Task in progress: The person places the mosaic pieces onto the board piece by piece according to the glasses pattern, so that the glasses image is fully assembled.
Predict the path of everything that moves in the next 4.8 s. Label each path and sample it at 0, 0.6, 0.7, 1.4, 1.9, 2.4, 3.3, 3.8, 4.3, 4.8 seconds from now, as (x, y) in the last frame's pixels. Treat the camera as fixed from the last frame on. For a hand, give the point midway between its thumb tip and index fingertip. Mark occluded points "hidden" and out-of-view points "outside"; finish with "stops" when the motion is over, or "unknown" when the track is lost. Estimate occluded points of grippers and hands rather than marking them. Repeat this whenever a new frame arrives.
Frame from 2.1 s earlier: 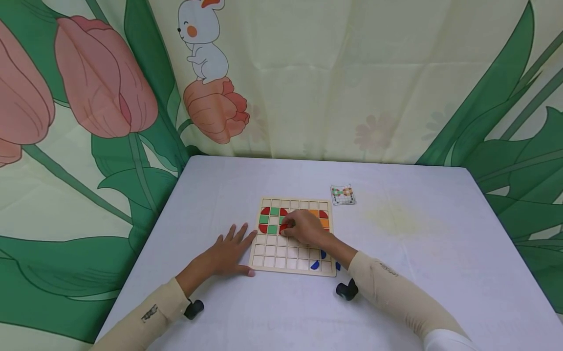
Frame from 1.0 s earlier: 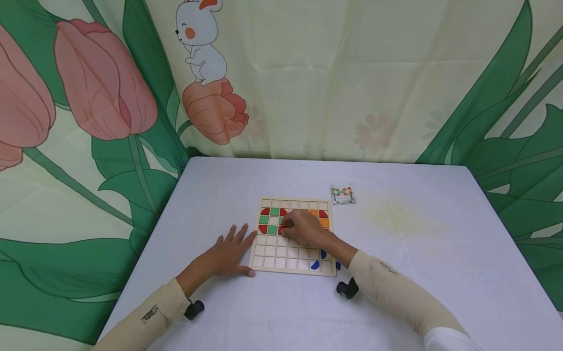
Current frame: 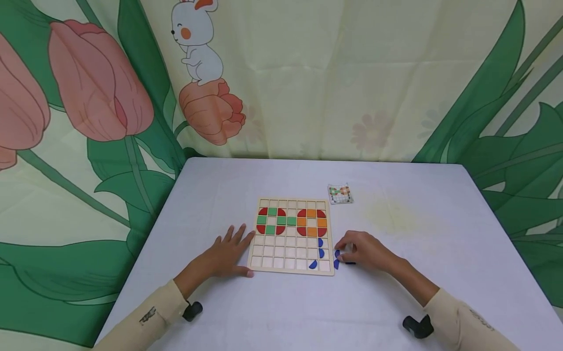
blue semicircle mosaic piece: (337, 253) (338, 251) (339, 250) (339, 251) (329, 239) (303, 236) (266, 238) (263, 238) stops
right hand: (340, 256) (341, 255) (341, 253) (340, 255) (330, 242) (305, 240) (267, 242) (262, 242) (262, 241) (290, 238)

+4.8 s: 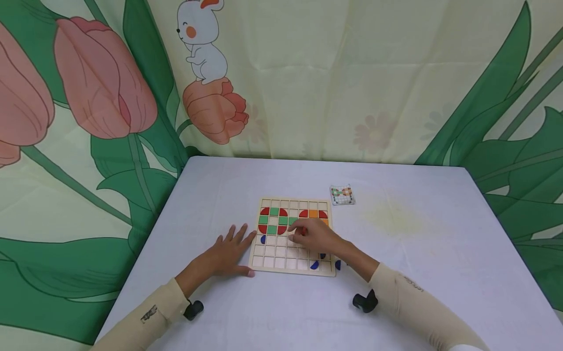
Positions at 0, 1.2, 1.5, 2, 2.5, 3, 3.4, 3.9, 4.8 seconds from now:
blue semicircle mosaic piece: (338, 265) (338, 263) (338, 262) (338, 263) (338, 263) (334, 254) (326, 254) (303, 245) (264, 248)
right hand: (292, 238) (342, 267) (341, 268) (339, 268) (338, 267) (334, 260) (326, 259) (303, 250) (262, 252)

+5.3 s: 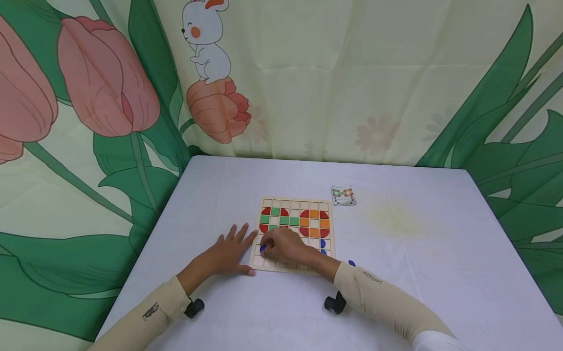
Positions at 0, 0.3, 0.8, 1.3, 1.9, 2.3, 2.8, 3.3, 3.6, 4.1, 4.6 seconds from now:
blue semicircle mosaic piece: (352, 262) (352, 262) (352, 262) (352, 262) (355, 264) (357, 266) (359, 266) (345, 256) (327, 254) (296, 256) (272, 261)
right hand: (262, 252) (262, 252) (275, 246) (336, 249) (353, 266) (356, 270) (359, 273) (344, 262) (327, 258) (297, 260) (272, 266)

